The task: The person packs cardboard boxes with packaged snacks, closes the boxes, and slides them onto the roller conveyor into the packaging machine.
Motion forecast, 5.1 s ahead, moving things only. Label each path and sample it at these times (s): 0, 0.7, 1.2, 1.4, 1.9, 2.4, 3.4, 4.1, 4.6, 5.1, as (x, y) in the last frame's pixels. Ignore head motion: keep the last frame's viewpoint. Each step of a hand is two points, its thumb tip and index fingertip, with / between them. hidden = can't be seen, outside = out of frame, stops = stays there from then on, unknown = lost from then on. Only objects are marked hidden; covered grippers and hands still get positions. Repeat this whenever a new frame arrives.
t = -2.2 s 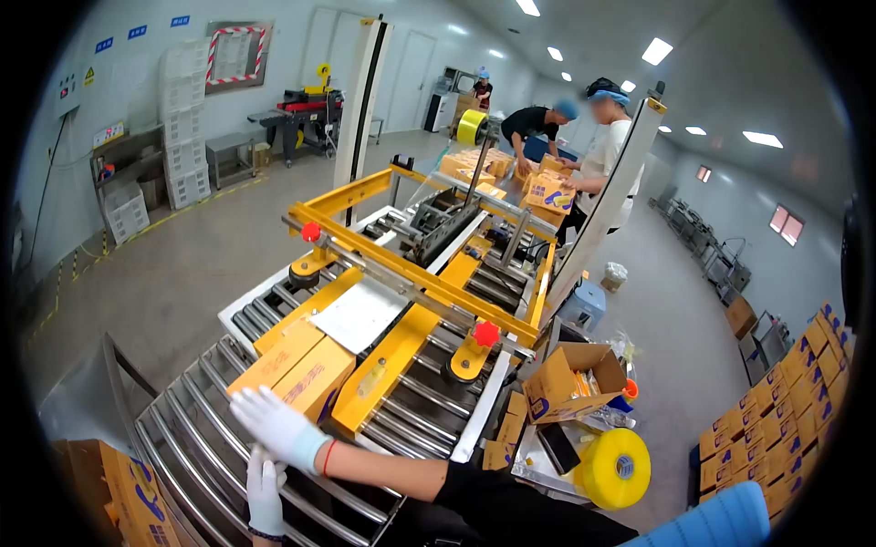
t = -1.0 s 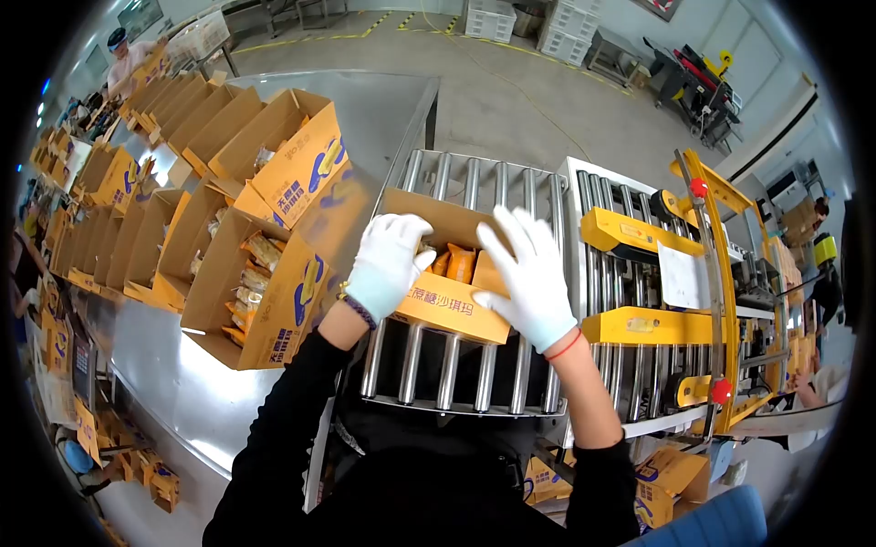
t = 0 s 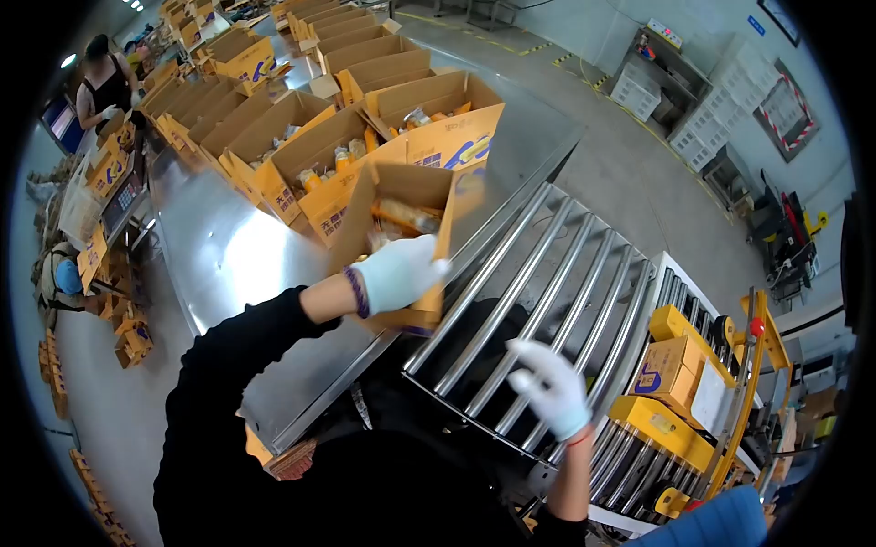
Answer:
orange cardboard snack box: (397, 246) (511, 267) (661, 342) (672, 350) (701, 389) hidden hidden hidden hidden hidden
orange cardboard snack box: (438, 123) (438, 123) (438, 123) (487, 157) (543, 277) (541, 276) (671, 375) hidden hidden hidden
orange cardboard snack box: (326, 167) (326, 167) (326, 167) (326, 167) (326, 167) (326, 167) (425, 241) (515, 267) (625, 320) (656, 355)
orange cardboard snack box: (278, 144) (278, 144) (278, 144) (278, 144) (278, 144) (278, 144) (278, 144) (278, 144) (278, 144) (344, 204)
left hand: (435, 266)/(426, 249) (490, 242)/(475, 206) (612, 346)/(610, 329) (498, 204)/(498, 180) (536, 233)/(525, 212) (543, 238)/(515, 203) (439, 251)/(437, 222) (494, 227)/(500, 222) (493, 263)/(491, 255) (395, 275)/(391, 279)
right hand: (525, 376)/(537, 338) (538, 299)/(576, 250) (618, 340)/(652, 307) (645, 348)/(660, 325) (550, 356)/(586, 313) (585, 311)/(618, 263) (512, 372)/(537, 327) (499, 359)/(541, 305) (618, 326)/(647, 294) (656, 381)/(679, 349)

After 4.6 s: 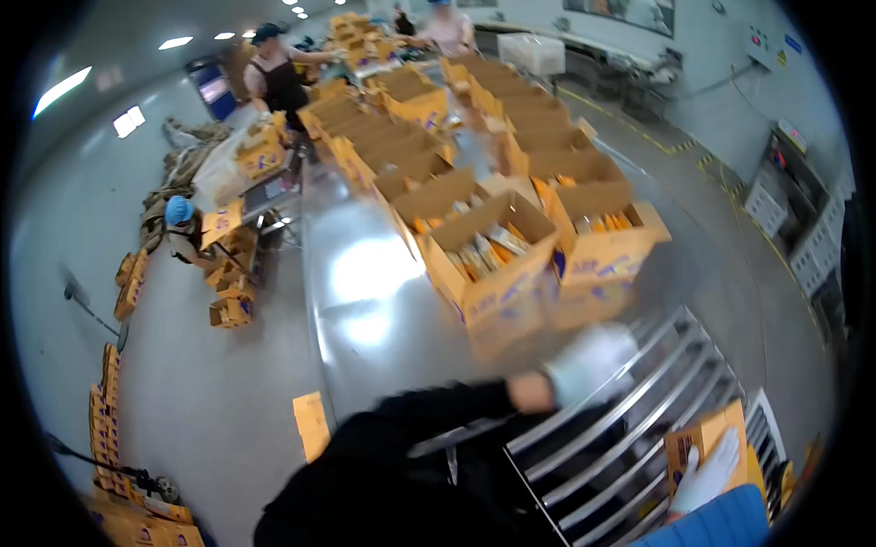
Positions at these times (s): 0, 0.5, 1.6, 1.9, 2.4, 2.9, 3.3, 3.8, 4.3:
orange cardboard snack box: (709, 451) (721, 489) hidden hidden hidden hidden hidden hidden hidden
orange cardboard snack box: (490, 253) (542, 306) (732, 475) (739, 495) (747, 525) hidden hidden hidden hidden
orange cardboard snack box: (602, 230) (602, 230) (602, 230) (633, 243) (680, 390) (678, 390) (712, 471) (734, 510) (733, 539)
orange cardboard snack box: (575, 178) (575, 178) (575, 178) (575, 178) (575, 178) (575, 178) (575, 178) (619, 256) (660, 405)
left hand: (624, 378)/(623, 370) (540, 367)/(535, 369) (700, 458)/(703, 438) (638, 268)/(637, 253) (654, 284)/(640, 271) (685, 346)/(679, 325) (686, 424)/(688, 414) (610, 287)/(605, 272) (584, 302)/(590, 306)
right hand: (700, 455)/(734, 430) (709, 514)/(740, 487) (690, 463)/(737, 436) (711, 488)/(741, 467) (630, 447)/(663, 417) (664, 430)/(712, 401) (669, 465)/(724, 445) (703, 492)/(726, 472) (608, 461)/(622, 442)

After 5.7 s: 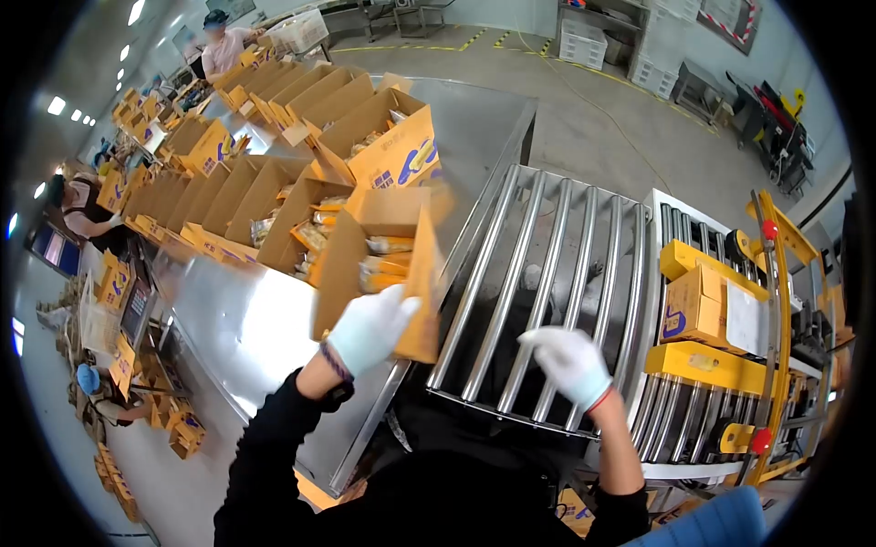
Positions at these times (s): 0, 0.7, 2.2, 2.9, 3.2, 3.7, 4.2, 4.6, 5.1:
orange cardboard snack box: (381, 273) (526, 259) (729, 325) hidden hidden hidden hidden hidden hidden
orange cardboard snack box: (305, 226) (305, 226) (450, 280) (682, 298) (709, 312) (709, 312) hidden hidden hidden
orange cardboard snack box: (381, 139) (381, 139) (381, 139) (381, 139) (474, 176) (574, 256) (642, 267) (710, 295) (720, 310)
orange cardboard snack box: (337, 109) (337, 109) (337, 109) (337, 109) (337, 109) (337, 109) (337, 109) (414, 126) (546, 210)
left hand: (402, 300)/(398, 298) (515, 243)/(503, 220) (453, 253)/(447, 241) (548, 258)/(538, 237) (484, 200)/(465, 201) (532, 219)/(524, 205) (593, 259)/(586, 236) (416, 156)/(410, 142) (482, 247)/(479, 241)
right hand: (549, 347)/(538, 334) (554, 291)/(579, 229) (504, 303)/(507, 249) (630, 302)/(650, 265) (592, 318)/(591, 291) (560, 282)/(570, 246) (595, 302)/(634, 252) (649, 297)/(650, 274) (537, 316)/(546, 270)

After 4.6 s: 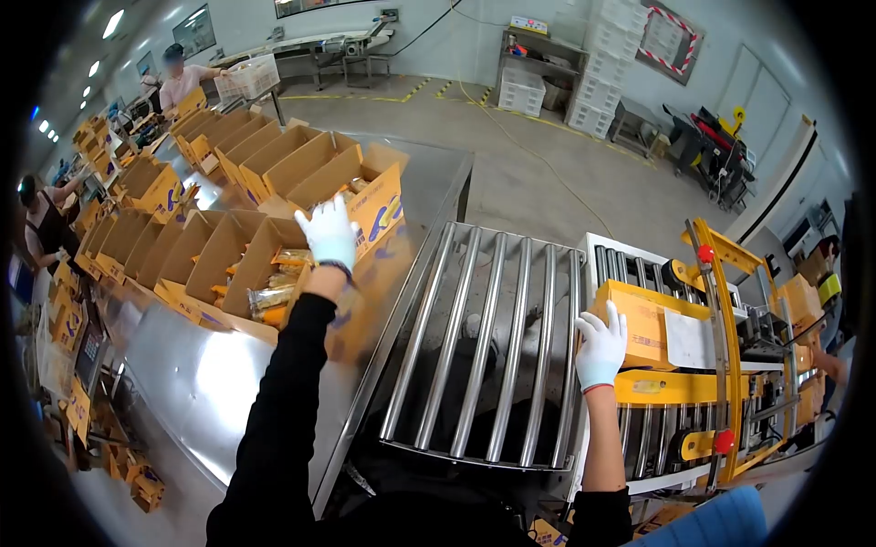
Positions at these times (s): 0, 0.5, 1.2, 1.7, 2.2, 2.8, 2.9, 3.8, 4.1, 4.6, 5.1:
orange cardboard snack box: (353, 198) (464, 295) (521, 317) (642, 345) (642, 345) hidden hidden hidden hidden hidden hidden
orange cardboard snack box: (274, 280) (274, 280) (274, 280) (297, 320) (431, 309) (542, 311) (592, 327) (653, 344) hidden hidden hidden
orange cardboard snack box: (223, 263) (223, 263) (223, 263) (223, 263) (223, 263) (223, 263) (223, 263) (380, 309) (378, 311) (494, 312) (648, 368)
orange cardboard snack box: (308, 168) (308, 168) (308, 168) (308, 168) (308, 168) (308, 168) (308, 168) (308, 168) (308, 168) (308, 168) (371, 217)
left hand: (356, 220)/(350, 207) (419, 310)/(416, 304) (506, 303)/(488, 280) (328, 272)/(327, 257) (419, 289)/(407, 287) (515, 303)/(500, 286) (536, 343)/(535, 334) (383, 294)/(369, 309) (395, 286)/(386, 281) (464, 292)/(456, 277) (338, 221)/(331, 207)
right hand: (586, 336)/(585, 315) (476, 367)/(481, 325) (525, 355)/(546, 299) (557, 348)/(553, 333) (454, 361)/(457, 336) (522, 347)/(546, 292) (542, 333)/(571, 287) (437, 362)/(439, 333) (405, 324)/(407, 293) (499, 355)/(525, 299) (596, 347)/(594, 326)

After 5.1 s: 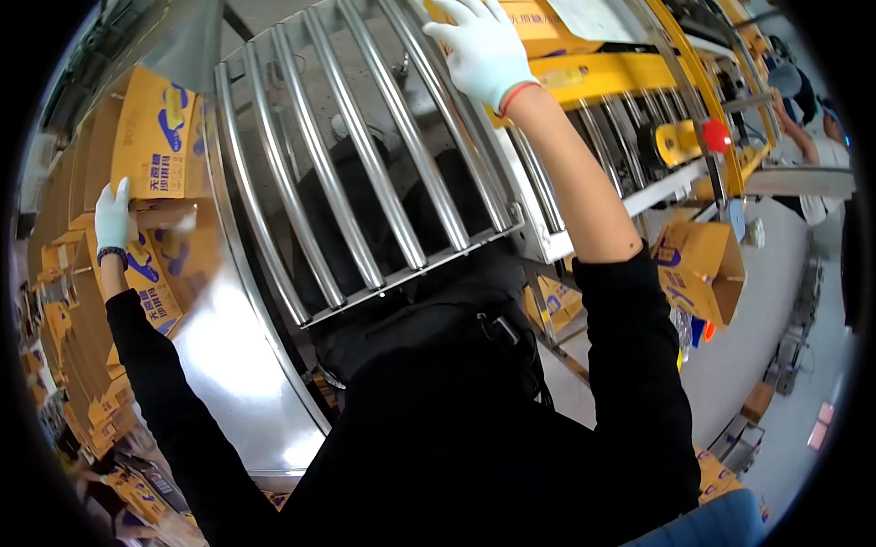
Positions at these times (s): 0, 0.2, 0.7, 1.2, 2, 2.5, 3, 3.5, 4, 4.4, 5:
orange cardboard snack box: (527, 27) (553, 32) (553, 32) hidden hidden hidden hidden hidden hidden hidden hidden
orange cardboard snack box: (153, 137) (191, 161) (255, 128) (223, 139) (464, 16) hidden hidden hidden hidden hidden hidden
orange cardboard snack box: (140, 284) (140, 284) (140, 284) (140, 284) (121, 274) (226, 173) (255, 150) (485, 19) hidden hidden hidden
orange cardboard snack box: (43, 222) (43, 222) (43, 222) (43, 222) (43, 222) (43, 222) (43, 222) (101, 145) (142, 246) (167, 221) (443, 6)
left hand: (124, 177)/(115, 173) (148, 127)/(146, 116) (181, 178)/(203, 166) (189, 149)/(183, 150) (129, 289)/(128, 297) (147, 219)/(160, 242) (173, 171)/(179, 158) (137, 132)/(123, 134) (183, 184)/(188, 185) (199, 123)/(189, 129) (149, 254)/(122, 245)
right hand: (449, 55)/(428, 32) (376, 162)/(354, 114) (294, 145)/(266, 68) (270, 128)/(239, 70) (411, 74)/(387, 54) (240, 212)/(232, 194) (307, 206)/(238, 140) (430, 44)/(414, 4) (308, 155)/(284, 136) (324, 135)/(271, 73) (437, 36)/(418, 3)

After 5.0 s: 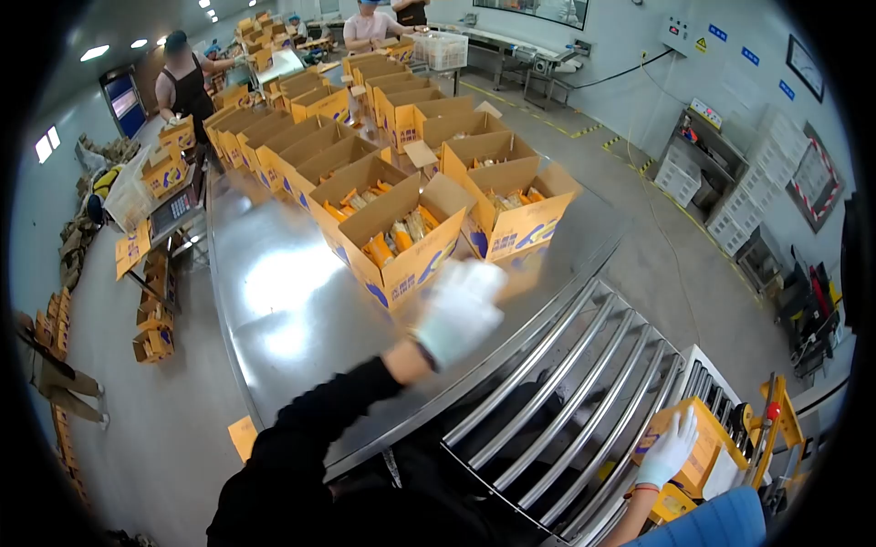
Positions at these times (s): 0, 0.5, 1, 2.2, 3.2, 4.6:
orange cardboard snack box: (691, 444) (699, 467) hidden hidden hidden hidden
orange cardboard snack box: (404, 239) (507, 341) (511, 339) (704, 459) hidden hidden
orange cardboard snack box: (520, 208) (520, 208) (520, 208) (584, 350) (613, 386) hidden
left hand: (494, 319)/(499, 291) (460, 255)/(453, 248) (513, 310)/(500, 297) (600, 280)/(587, 275) (623, 344)/(612, 333) unknown
right hand: (667, 435)/(683, 412) (510, 417)/(533, 377) (535, 366)/(568, 319) (560, 423)/(600, 383) (605, 430)/(661, 397) unknown

